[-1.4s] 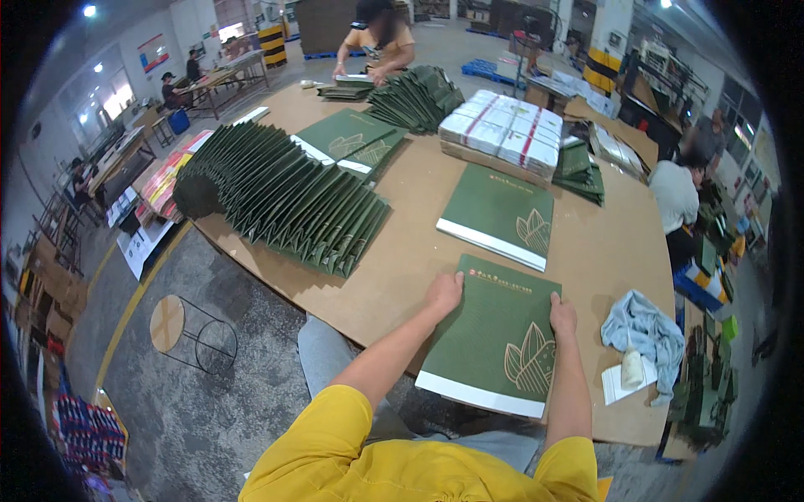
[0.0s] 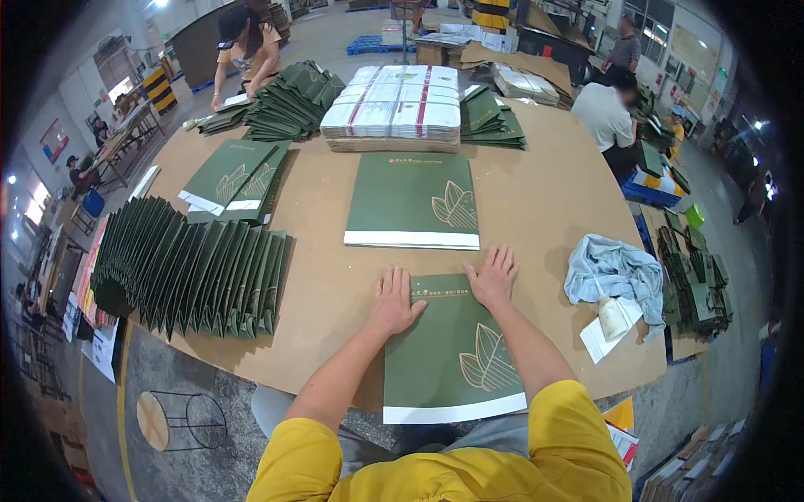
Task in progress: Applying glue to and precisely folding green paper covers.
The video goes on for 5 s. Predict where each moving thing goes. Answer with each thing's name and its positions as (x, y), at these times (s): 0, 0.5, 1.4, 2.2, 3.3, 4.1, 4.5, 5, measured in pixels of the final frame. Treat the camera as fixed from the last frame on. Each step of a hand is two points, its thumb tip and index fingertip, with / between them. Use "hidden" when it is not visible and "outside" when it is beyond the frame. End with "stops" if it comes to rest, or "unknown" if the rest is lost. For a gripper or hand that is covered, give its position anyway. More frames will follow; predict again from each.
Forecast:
left hand: (423, 302)/(401, 270) (425, 298)/(403, 267) (423, 303)/(402, 271) (388, 332)/(376, 327) (425, 310)/(397, 278) (426, 316)/(400, 282) (396, 386)/(395, 364) (368, 384)/(381, 371)
right hand: (466, 263)/(498, 245) (502, 350)/(517, 334) (459, 280)/(495, 261) (460, 371)/(493, 338) (464, 376)/(494, 340) (465, 386)/(490, 348) (491, 375)/(499, 351) (519, 378)/(509, 368)

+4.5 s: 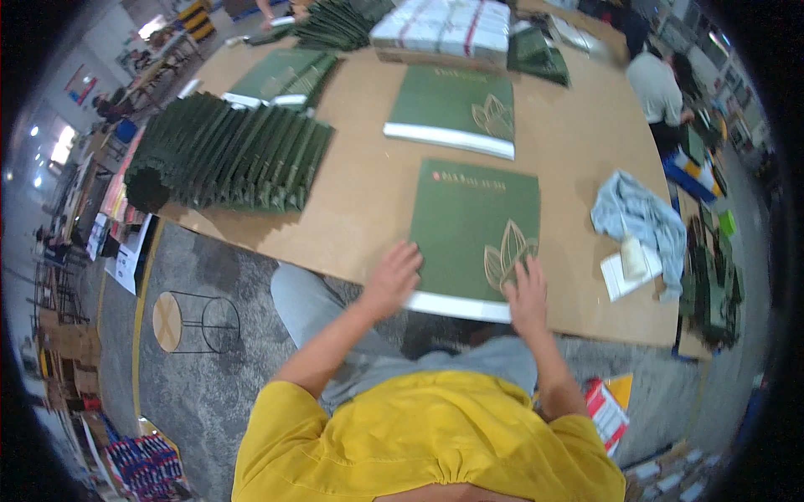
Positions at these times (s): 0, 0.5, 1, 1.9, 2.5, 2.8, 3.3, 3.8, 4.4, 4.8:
green paper bag with gold leaf print: (475, 238) (471, 239) (472, 241) (471, 239) (475, 222) (473, 223) (475, 223) (474, 225) (472, 237) (473, 234)
left hand: (414, 280)/(417, 255) (386, 273)/(402, 261) (387, 276)/(402, 262) (392, 271)/(400, 261) (387, 257)/(391, 252) (391, 261)/(394, 256) (396, 261)/(397, 256) (405, 261)/(408, 254) (408, 262)/(409, 252) (401, 261)/(403, 249)
right hand: (508, 287)/(520, 263) (535, 296)/(527, 281) (532, 299)/(523, 284) (537, 286)/(526, 278) (544, 275)/(535, 269) (494, 233)/(486, 223) (417, 273)/(417, 272) (421, 280)/(421, 272) (454, 292)/(452, 284) (538, 292)/(533, 287)

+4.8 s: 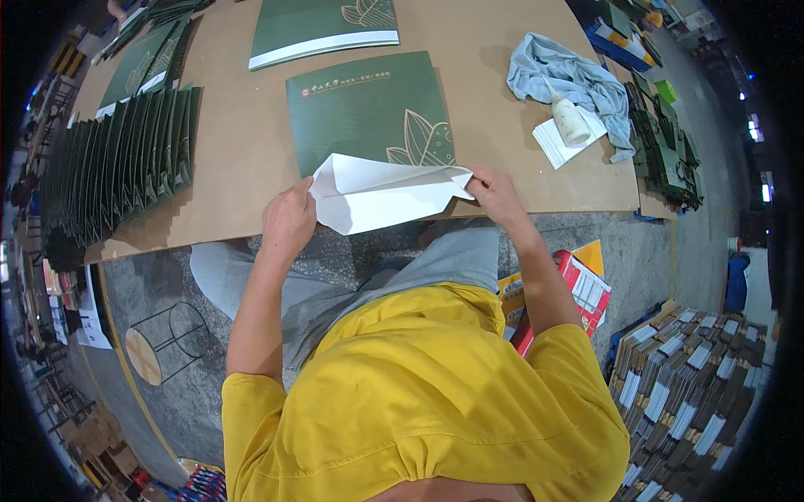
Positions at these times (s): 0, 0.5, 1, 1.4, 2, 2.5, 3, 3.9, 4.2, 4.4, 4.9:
left hand: (305, 195)/(304, 181) (437, 183)/(436, 176) (459, 174)/(451, 176) (448, 173)/(444, 169) (414, 128)/(420, 141) (374, 143)/(381, 157) (367, 159)/(370, 168) (368, 211)/(334, 176) (371, 213)/(335, 178) (367, 217)/(343, 180) (360, 220)/(352, 187)
right hand: (469, 179)/(462, 176) (467, 167)/(461, 173) (467, 159)/(465, 173) (457, 162)/(461, 161) (419, 165)/(427, 133) (398, 184)/(407, 143) (384, 218)/(379, 179) (384, 222)/(374, 182) (384, 225)/(374, 183) unknown

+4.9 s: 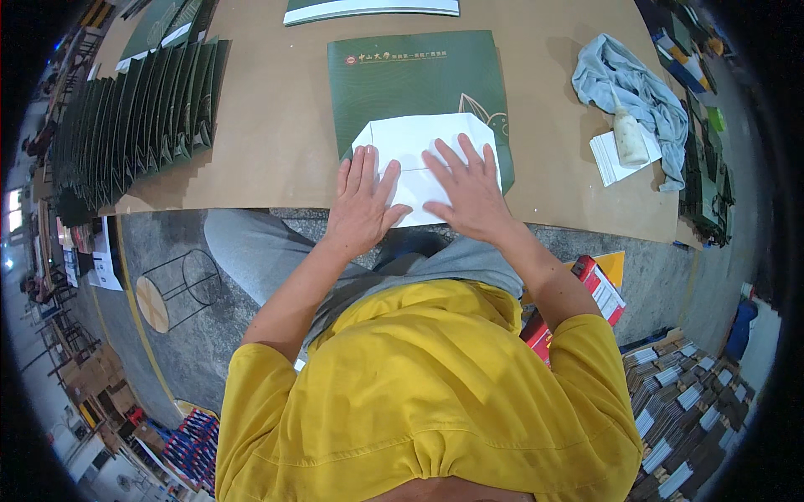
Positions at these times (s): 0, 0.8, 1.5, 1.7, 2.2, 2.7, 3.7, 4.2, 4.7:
green paper bag with gold leaf print: (421, 122) (424, 118) (423, 118) (427, 118) (425, 125) (427, 121) (426, 115) (422, 111) (433, 108)
left hand: (396, 199)/(393, 163) (358, 153)/(355, 139) (406, 175)/(409, 162) (387, 185)/(391, 165) (358, 206)/(370, 173) (366, 209)/(374, 180) (417, 159)/(414, 121) (384, 145)/(377, 112) (361, 147)/(358, 140)
right hand: (434, 197)/(434, 153) (500, 139)/(496, 128) (464, 166)/(459, 151) (486, 187)/(484, 161) (495, 217)/(490, 179) (498, 203)/(493, 180) (424, 152)/(439, 117) (466, 145)/(496, 108) (643, 147)/(659, 150)

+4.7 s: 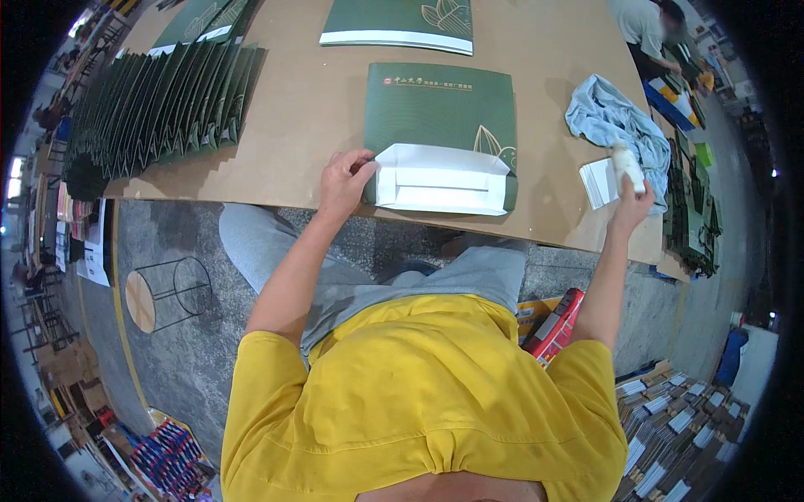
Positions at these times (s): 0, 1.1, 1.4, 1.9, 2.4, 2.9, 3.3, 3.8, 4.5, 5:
white plastic glue bottle: (627, 168) (389, 161) (396, 163) (528, 156) (553, 192) (573, 191) (453, 191) (407, 198) (431, 217) (474, 221)
left hand: (374, 165)/(371, 160) (389, 159)/(388, 157) (388, 158)/(386, 157) (383, 159)/(379, 157) (377, 158)/(374, 156) (368, 173)/(366, 156) (374, 204)/(382, 174) (377, 207)/(386, 175) (373, 205)/(382, 174) (369, 205)/(377, 174)
right hand: (628, 174)/(643, 177) (429, 165)/(427, 133) (432, 166)/(432, 134) (550, 161)/(565, 140) (551, 200)/(578, 181) (582, 199)/(604, 180) (474, 193)/(494, 158) (427, 206)/(434, 169) (445, 223)/(454, 192) (480, 227)/(492, 197)

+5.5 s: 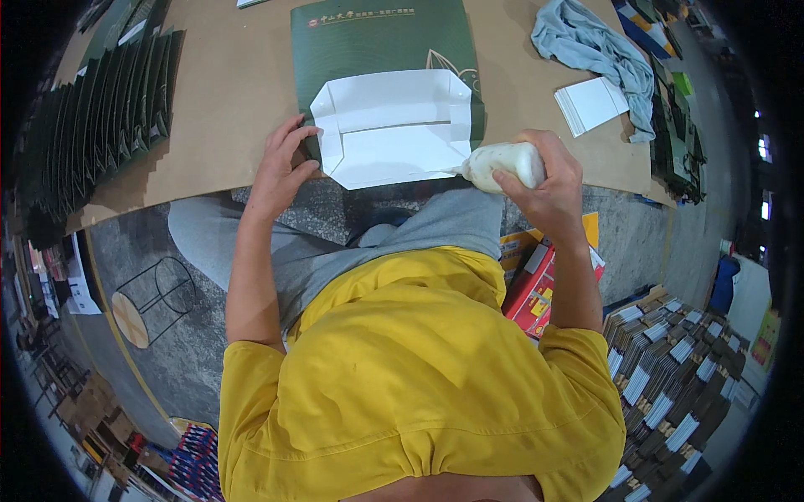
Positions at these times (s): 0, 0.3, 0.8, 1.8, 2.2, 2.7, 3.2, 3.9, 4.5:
green paper bag with gold leaf print: (387, 88) (389, 85) (385, 83) (377, 80) (380, 81) (385, 79) (383, 80) (384, 74) (398, 67)
white plastic glue bottle: (504, 167) (521, 168) (527, 162) (602, 90) stops
right hand: (500, 171)/(517, 143) (519, 171)/(538, 146) (525, 166)/(547, 141) (601, 94)/(616, 101) (590, 91)/(623, 91) (480, 121)/(467, 100) (459, 156)/(462, 119) (430, 131)/(455, 109) (452, 116)/(486, 95)

